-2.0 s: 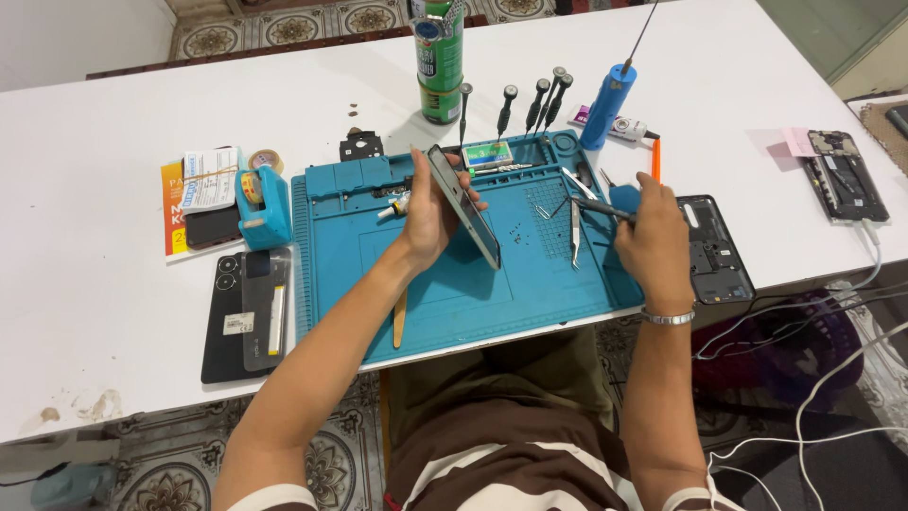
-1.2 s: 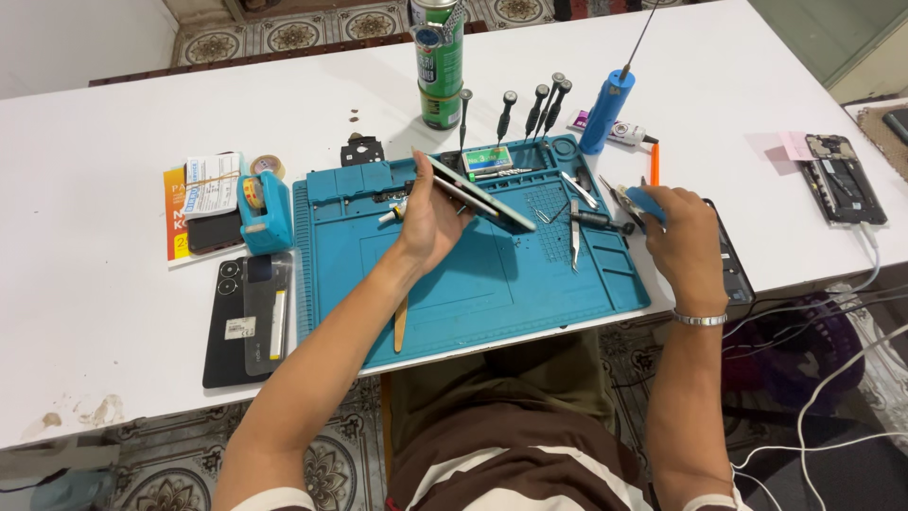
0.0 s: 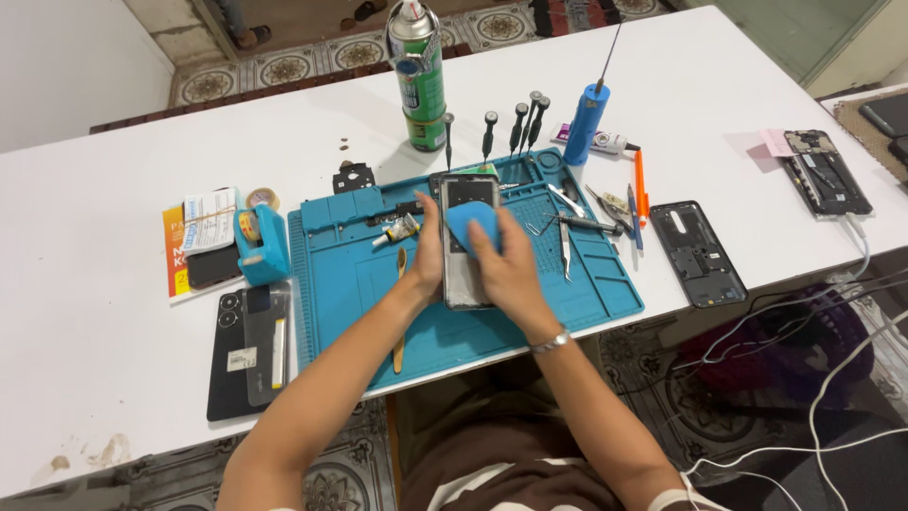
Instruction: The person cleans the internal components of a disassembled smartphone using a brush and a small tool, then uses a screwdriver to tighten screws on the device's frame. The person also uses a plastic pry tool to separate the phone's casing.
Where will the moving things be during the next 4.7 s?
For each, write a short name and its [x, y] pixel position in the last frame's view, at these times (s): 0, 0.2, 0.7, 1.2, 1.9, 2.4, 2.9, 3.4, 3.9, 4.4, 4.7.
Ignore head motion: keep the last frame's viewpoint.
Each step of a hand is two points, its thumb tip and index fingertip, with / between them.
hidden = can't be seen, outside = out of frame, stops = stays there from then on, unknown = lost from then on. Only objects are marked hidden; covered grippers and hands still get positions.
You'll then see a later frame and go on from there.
smartphone with back cover removed: [470, 244] [456, 245] [446, 235] [457, 234] [453, 232] [439, 239] [447, 239] [440, 251] [438, 246] stops
flat blue plastic pry tool: [472, 224] [462, 222] [482, 233] [485, 239] [487, 245] [478, 254] [478, 254] [479, 263] stops
left hand: [418, 193]/[493, 202] [408, 197]/[479, 199] [408, 189]/[443, 194] [439, 190]/[465, 223] [435, 187]/[452, 237] [413, 180]/[428, 231] [430, 187]/[449, 234] [415, 194]/[423, 237] [404, 180]/[435, 217] [417, 184]/[442, 229] [415, 186]/[440, 229]
right hand: [477, 220]/[476, 220] [463, 224]/[479, 212] [474, 236]/[486, 238] [462, 245]/[479, 232] [476, 241]/[485, 233] [464, 251]/[460, 247] [464, 251]/[462, 252] [463, 260]/[462, 259] [470, 259]/[465, 254] stops

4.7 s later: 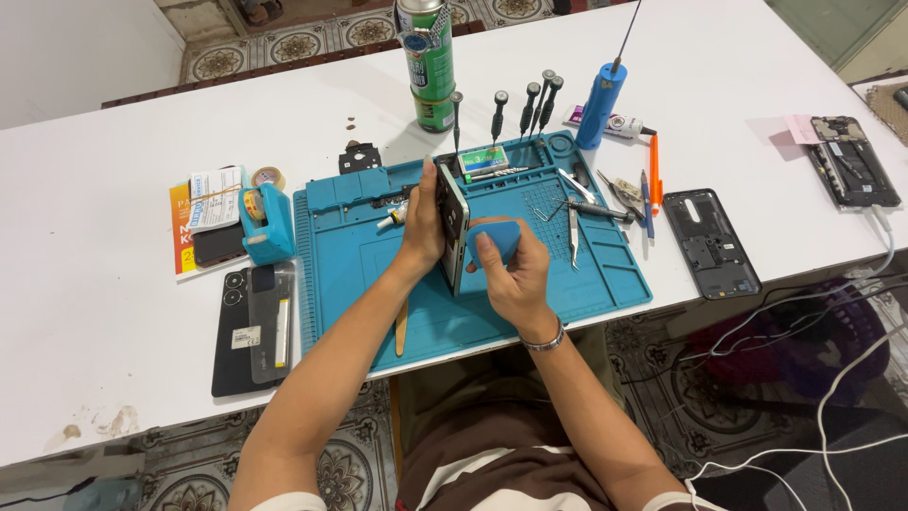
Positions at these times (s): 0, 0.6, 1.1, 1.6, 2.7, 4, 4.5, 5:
smartphone with back cover removed: [453, 227] [458, 225] [464, 220] [464, 215] [439, 203] [460, 218] [452, 219] [446, 218]
flat blue plastic pry tool: [492, 243] [496, 239] [496, 233] [494, 227] [457, 245] [479, 287] stops
left hand: [424, 166]/[448, 211] [447, 201]/[459, 209] [461, 178]/[468, 207] [460, 167]/[469, 206] [431, 157]/[439, 198] [449, 172]/[463, 217] [441, 172]/[458, 216] [432, 177]/[454, 217]
right hand: [479, 238]/[476, 234] [482, 233]/[479, 230] [479, 227]/[483, 229] [476, 224]/[482, 220] [442, 257]/[449, 254] [477, 268]/[472, 307] [469, 270]/[467, 307] [464, 269]/[455, 303]

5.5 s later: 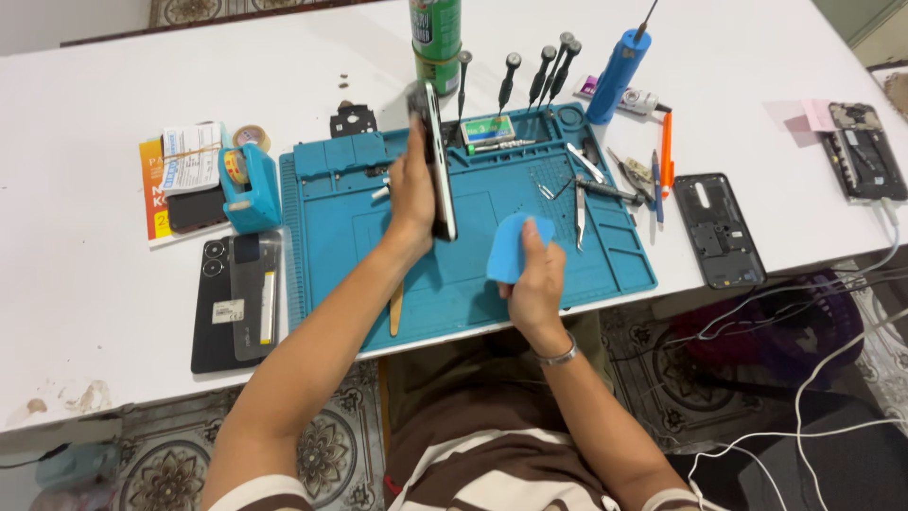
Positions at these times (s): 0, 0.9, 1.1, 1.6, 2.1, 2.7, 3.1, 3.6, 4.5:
smartphone with back cover removed: [436, 160] [425, 139] [395, 124] [444, 171] [479, 197] [482, 211] [490, 210] [486, 196] [488, 211]
flat blue plastic pry tool: [516, 247] [566, 243] [564, 242] [510, 236] [512, 232] [535, 230] [546, 228] [541, 222] [539, 236]
left hand: [414, 123]/[436, 170] [401, 118]/[421, 132] [371, 110]/[389, 99] [440, 138]/[448, 167] [485, 165]/[500, 181] [506, 199]/[498, 195] [503, 208]/[493, 186] [501, 193]/[478, 179] [485, 219]/[503, 152]
right hand: [531, 224]/[504, 260] [603, 226]/[560, 260] [604, 225]/[559, 262] [516, 222]/[501, 240] [513, 222]/[498, 234] [545, 220]/[526, 226] [551, 214]/[527, 216] [553, 217]/[534, 193] [539, 221]/[517, 232]

